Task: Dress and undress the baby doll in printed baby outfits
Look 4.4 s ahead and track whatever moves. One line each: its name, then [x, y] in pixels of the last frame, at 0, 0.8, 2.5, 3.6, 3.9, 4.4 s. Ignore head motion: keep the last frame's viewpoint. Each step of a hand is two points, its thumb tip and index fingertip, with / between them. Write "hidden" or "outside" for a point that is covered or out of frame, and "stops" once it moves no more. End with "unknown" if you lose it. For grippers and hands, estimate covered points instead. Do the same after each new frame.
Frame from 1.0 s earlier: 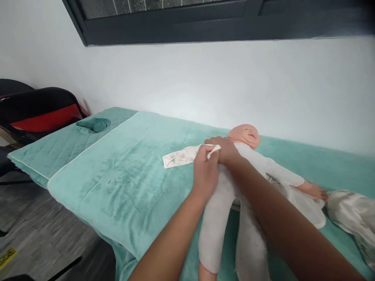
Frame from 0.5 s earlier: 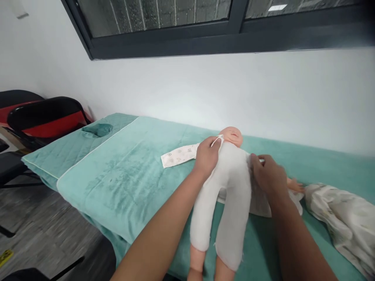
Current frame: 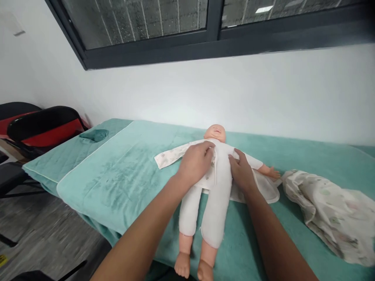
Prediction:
baby doll: [212, 172] [203, 166] [200, 169] [197, 175] stops
printed baby shirt: [200, 160] [218, 164] [208, 156] [192, 162] stops
left hand: [210, 150]/[216, 150] [240, 150]/[246, 145] [228, 146]/[230, 141] [166, 170]/[168, 163] [162, 162]/[162, 155] [156, 164]/[158, 158]
right hand: [230, 156]/[235, 150] [227, 160]/[222, 154] [235, 153]/[235, 146] [198, 176]/[205, 155] [204, 180]/[211, 162] [207, 172]/[204, 168]

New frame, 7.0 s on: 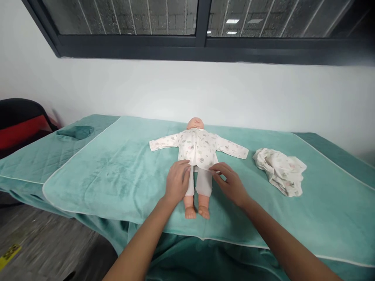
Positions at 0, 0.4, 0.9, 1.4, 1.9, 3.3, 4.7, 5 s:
baby doll: [196, 156] [196, 155] [196, 156] [198, 145] [196, 147] [199, 144] stops
printed baby shirt: [197, 148] [200, 136] stops
printed baby pants: [281, 169] [281, 169] [278, 163] [278, 162] [229, 172] outside [198, 254] [203, 254]
left hand: [188, 169]/[191, 166] [190, 182]/[187, 169] [205, 213]/[210, 199] [209, 192]/[212, 179] [203, 186]/[198, 165] [230, 256]/[212, 213] [199, 193]/[201, 190] [210, 235]/[211, 221]
right hand: [214, 172]/[210, 172] [270, 179]/[273, 167] [267, 176]/[270, 170] [268, 176]/[269, 171] [239, 163]/[229, 156] unknown

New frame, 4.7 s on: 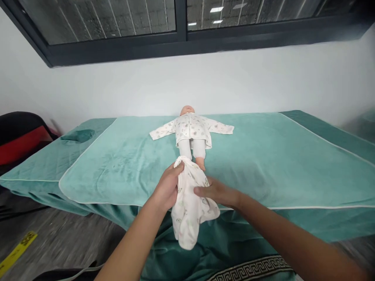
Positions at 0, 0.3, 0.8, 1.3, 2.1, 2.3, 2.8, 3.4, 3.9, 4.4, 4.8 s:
printed baby pants: [190, 201] [195, 204] [191, 192] [195, 179] [193, 158] [192, 157] [187, 158] [185, 157] [187, 153] [186, 157] [195, 169]
left hand: [188, 162]/[192, 162] [199, 189]/[202, 184] [196, 161]/[198, 164] [206, 152]/[205, 152] [197, 135]/[199, 129] [193, 134]/[194, 128] [188, 132]/[186, 132] [181, 132]/[182, 135] [184, 142]/[187, 140] [185, 139]/[184, 141] [186, 159]/[185, 158]
right hand: [193, 190]/[184, 188] [200, 173]/[194, 176] [203, 169]/[201, 169] [207, 156]/[203, 154] [206, 142]/[207, 143] [204, 140]/[205, 139] [183, 140]/[187, 142] [186, 145]/[185, 142] [187, 133]/[185, 134] [186, 147]/[183, 146] [191, 157]/[191, 155]

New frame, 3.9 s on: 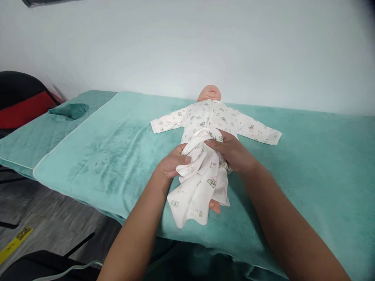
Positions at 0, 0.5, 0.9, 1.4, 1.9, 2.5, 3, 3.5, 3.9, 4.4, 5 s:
baby doll: [209, 131] [209, 131] [209, 131] [212, 140] [213, 139] [213, 137] [214, 140] [212, 138] stops
printed baby pants: [199, 178] [195, 181] [206, 206] [201, 205] [196, 191] [192, 187] [195, 182] [192, 180] [192, 183] [188, 171] [190, 171]
left hand: [196, 161]/[203, 150] [199, 151]/[196, 150] [196, 201]/[193, 185] [190, 199]/[192, 192] [181, 165]/[181, 162] [179, 160]/[174, 157] [185, 182]/[182, 183] [176, 144]/[175, 147] [178, 178]/[178, 190] [174, 147]/[169, 159] [174, 148]/[173, 150]
right hand: [205, 141]/[200, 140] [198, 167]/[193, 160] [203, 181]/[205, 177] [206, 171]/[206, 172] [203, 177]/[199, 167] [198, 175]/[196, 168] [201, 174]/[192, 158] [199, 167]/[190, 152] [196, 167]/[194, 164] [199, 159]/[203, 161] [197, 159]/[200, 156]

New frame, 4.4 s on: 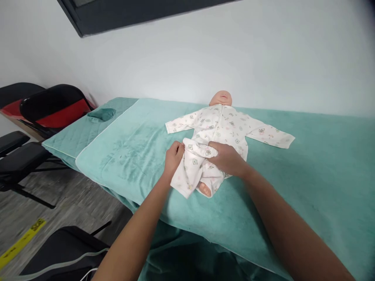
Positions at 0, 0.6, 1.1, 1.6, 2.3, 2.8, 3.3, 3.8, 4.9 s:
printed baby shirt: [220, 126] [220, 126] [220, 123] [229, 122] [221, 125] stops
printed baby pants: [196, 167] [198, 167] [202, 171] [202, 171] [203, 169] [202, 172] [203, 168] [212, 159] [212, 158]
left hand: [184, 144]/[180, 154] [184, 145]/[184, 147] [206, 148]/[210, 136] [198, 133]/[199, 136] [189, 145]/[191, 144] [187, 157]/[194, 152] [190, 146]/[188, 146] [198, 124]/[196, 126] [198, 125]/[200, 123]
right hand: [206, 155]/[210, 157] [204, 154]/[207, 152] [213, 145]/[221, 143] [222, 135]/[224, 142] [224, 157]/[227, 161] [220, 169]/[223, 165] [226, 160]/[228, 161] [238, 135]/[242, 140] [230, 114]/[233, 115]

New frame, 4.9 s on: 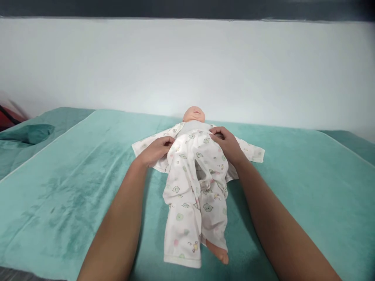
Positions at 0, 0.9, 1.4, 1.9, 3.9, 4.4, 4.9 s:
printed baby pants: [196, 187] [194, 189] [196, 188] [196, 186] [200, 182] [205, 184] [202, 183]
left hand: [176, 150]/[179, 148] [178, 141]/[178, 142] [178, 163]/[184, 156] [180, 155]/[182, 146] [185, 143]/[183, 137] [186, 155]/[183, 137] unknown
right hand: [210, 136]/[213, 136] [214, 135]/[217, 138] [216, 142]/[215, 152] [218, 153]/[214, 148] unknown

